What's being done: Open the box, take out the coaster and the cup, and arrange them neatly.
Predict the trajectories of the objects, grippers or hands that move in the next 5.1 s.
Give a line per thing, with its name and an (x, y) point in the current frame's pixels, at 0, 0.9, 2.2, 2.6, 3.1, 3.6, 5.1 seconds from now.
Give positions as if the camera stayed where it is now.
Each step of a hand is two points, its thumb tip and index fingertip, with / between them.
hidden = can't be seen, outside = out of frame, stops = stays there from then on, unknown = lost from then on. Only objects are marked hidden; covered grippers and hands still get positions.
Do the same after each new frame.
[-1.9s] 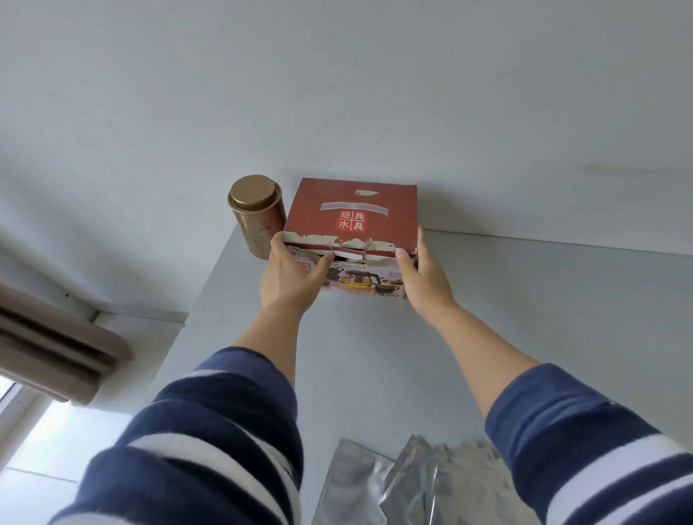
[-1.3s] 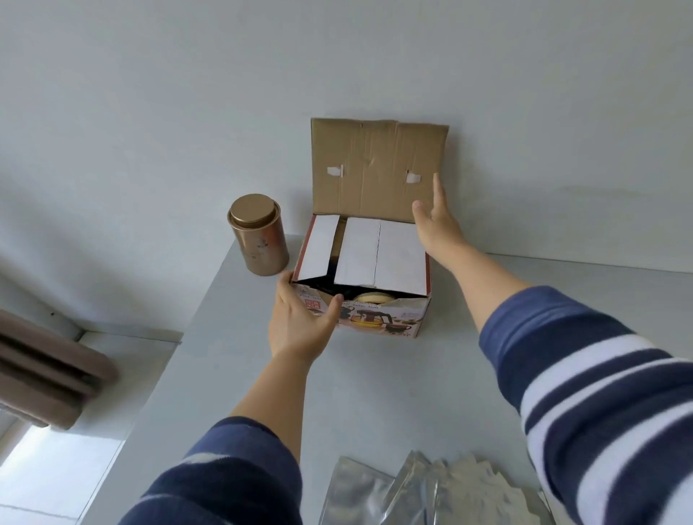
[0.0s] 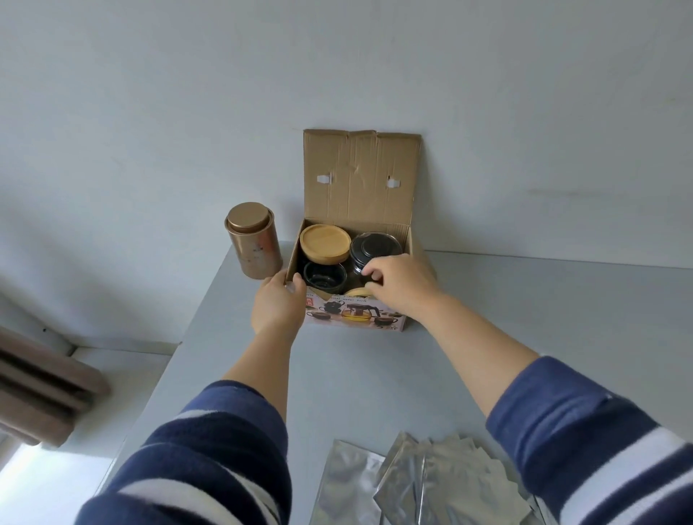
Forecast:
round wooden coaster: (325, 240) (325, 240) (336, 208) (484, 244) (515, 265) (509, 265) (528, 316)
round wooden coaster: (326, 255) (326, 255) (341, 227) (489, 260) (518, 277) (506, 274) (508, 274)
round wooden coaster: (360, 292) (353, 286) (469, 247) (583, 275) (581, 273) (577, 271) (607, 323)
round wooden coaster: hidden hidden (457, 250) (580, 280) stops
left hand: (293, 271)/(293, 268) (299, 271)/(293, 272) (328, 203)/(321, 219) (483, 246)/(476, 256) (506, 267)/(512, 281) (532, 279)/(481, 270) (413, 260)/(389, 237)
right hand: (371, 277)/(363, 267) (368, 278)/(348, 272) (488, 254)/(485, 242) (607, 283)/(603, 274) (599, 276)/(592, 278) (566, 288)/(597, 276) (476, 279)/(483, 251)

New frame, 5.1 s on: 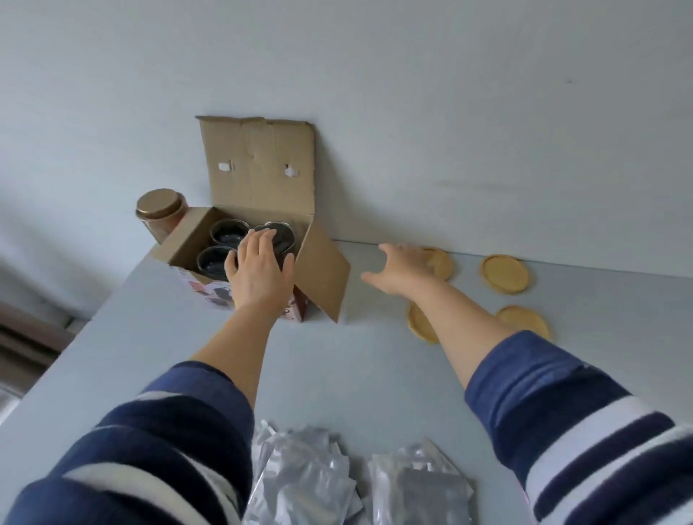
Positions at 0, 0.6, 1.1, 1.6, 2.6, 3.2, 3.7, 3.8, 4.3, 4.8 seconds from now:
red cardboard tea set box: (251, 251) (251, 251) (251, 251) (251, 251) (251, 251) (251, 251) (250, 261) (249, 265) (234, 279) (235, 268)
glass cup with black handle: (214, 262) (225, 262) (223, 260) (299, 195) (427, 254) stops
glass cup with black handle: (230, 233) (225, 232) (223, 221) (381, 173) (509, 261) stops
glass cup with black handle: hidden hidden hidden (227, 254) (227, 254) (227, 254) (227, 254) (227, 254) (227, 254) (218, 271)
left hand: (288, 251)/(269, 227) (238, 276)/(190, 248) (235, 269)/(202, 252) (317, 208)/(289, 181) (446, 267)/(405, 236) (262, 214)/(260, 196) (188, 267)/(186, 235) (186, 272)/(186, 240) (206, 286)/(176, 235) (213, 302)/(184, 240)
right hand: (359, 273)/(382, 244) (211, 242)/(251, 230) (202, 227)/(240, 222) (359, 171)/(400, 172) (489, 258)/(527, 262) (350, 230)/(377, 210) (274, 244)/(294, 228) (273, 248)/(294, 231) (220, 248)/(235, 230) (206, 271)/(237, 269)

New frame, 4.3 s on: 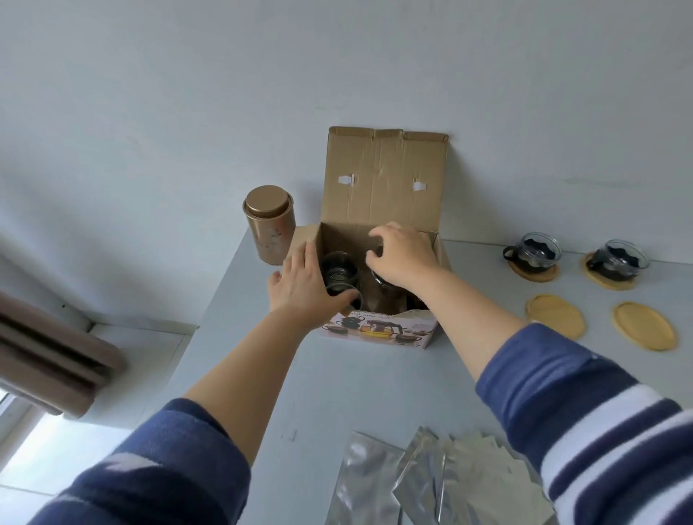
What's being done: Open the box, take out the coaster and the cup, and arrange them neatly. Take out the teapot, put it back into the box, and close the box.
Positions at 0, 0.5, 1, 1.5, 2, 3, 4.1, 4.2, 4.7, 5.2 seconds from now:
glass cup with black handle: (339, 268) (333, 273) (372, 219) (439, 247) (435, 250) (660, 312) (658, 322) stops
glass cup with black handle: (342, 298) (342, 298) (342, 298) (346, 295) (348, 288) (566, 302) (569, 311) stops
glass teapot with black lid: (386, 286) (386, 286) (386, 286) (386, 286) (386, 286) (386, 286) (386, 286) (386, 286) (395, 273) (403, 247)
left hand: (353, 290)/(310, 236) (362, 306)/(316, 241) (366, 305)/(315, 243) (365, 297)/(341, 267) (363, 301)/(339, 287) (593, 325)/(567, 272) (529, 250)/(511, 201) (474, 238)/(458, 192) (308, 290)/(296, 254) (304, 292)/(312, 248)
right hand: (366, 249)/(370, 230) (326, 273)/(354, 271) (357, 233)/(391, 204) (418, 256)/(462, 232) (414, 261)/(459, 234) (647, 310)/outside (619, 291)/(640, 265) (569, 282)/(567, 262) (412, 284)/(423, 283) (430, 238)/(439, 255)

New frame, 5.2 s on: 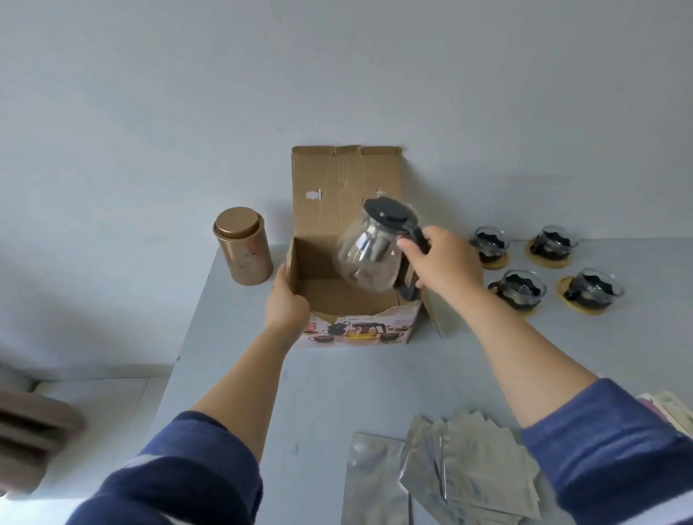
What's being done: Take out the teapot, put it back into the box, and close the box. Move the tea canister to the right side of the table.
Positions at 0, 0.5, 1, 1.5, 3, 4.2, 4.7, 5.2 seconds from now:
red cardboard tea set box: (352, 281) (346, 286) (346, 286) (333, 289) (337, 278) (342, 253) stops
glass teapot with black lid: (379, 247) (458, 239) (454, 247) (454, 253) stops
left hand: (288, 303)/(290, 261) (332, 313)/(286, 256) (330, 315)/(287, 254) (315, 319)/(266, 263) (317, 310)/(271, 262) (302, 304)/(259, 273) (281, 389)/(230, 333) (281, 394)/(232, 336)
right hand: (401, 237)/(411, 252) (469, 234)/(479, 248) (461, 251)/(473, 261) (429, 323)/(429, 335) (380, 213)/(383, 184) (340, 254)/(332, 232) (219, 260)/(272, 226) (203, 252)/(246, 224)

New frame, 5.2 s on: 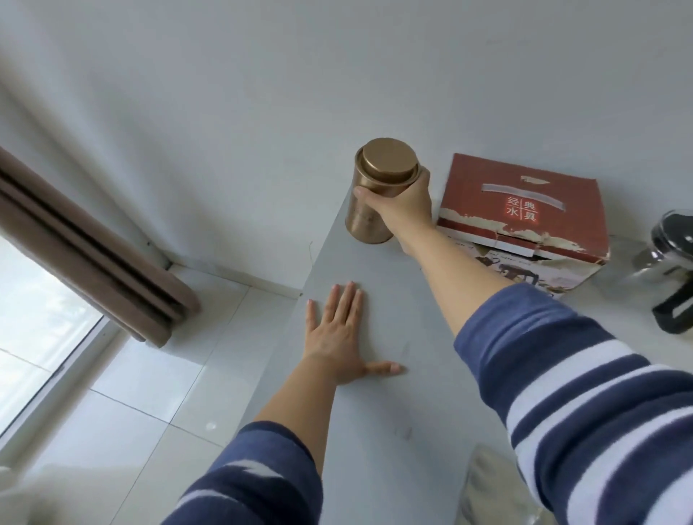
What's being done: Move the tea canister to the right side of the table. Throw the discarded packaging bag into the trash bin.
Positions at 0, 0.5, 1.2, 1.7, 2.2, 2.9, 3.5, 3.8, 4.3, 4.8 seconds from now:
gold tea canister: (381, 191) (671, 161) outside outside outside stops
pile of silver foil bags: (498, 490) (498, 490) (498, 490) (498, 490) (498, 490) (498, 490) (520, 424) (523, 421) (523, 440) (679, 459)
left hand: (402, 368)/(357, 286) (480, 357)/(440, 310) outside outside outside outside/(593, 462) outside/(587, 455) outside/(591, 494) outside outside
right hand: (355, 189)/(403, 164) (673, 166)/outside outside outside outside outside outside outside outside outside

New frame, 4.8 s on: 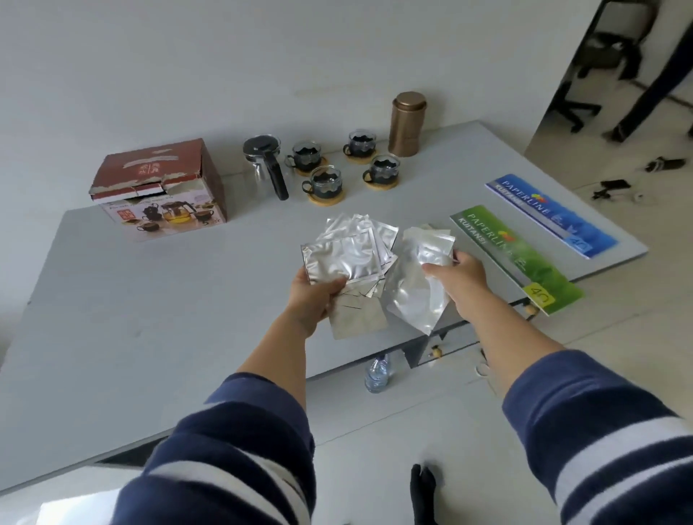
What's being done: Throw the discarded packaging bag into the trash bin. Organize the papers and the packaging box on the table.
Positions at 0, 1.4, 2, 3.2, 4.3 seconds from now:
small purple and white package: (426, 242) (426, 242) (426, 242) (426, 245) (465, 171)
green Paperline receipt book: (514, 258) (514, 258) (514, 258) (499, 274) (485, 231)
blue Paperline receipt book: (551, 214) (551, 214) (551, 214) (551, 214) (537, 227)
left hand: (349, 280)/(332, 267) (646, 417)/(627, 386) outside (433, 237)/(407, 240) (461, 165)/(457, 176)
right hand: (422, 267)/(432, 257) outside outside (491, 262)/(518, 233) (520, 211)/(542, 200)

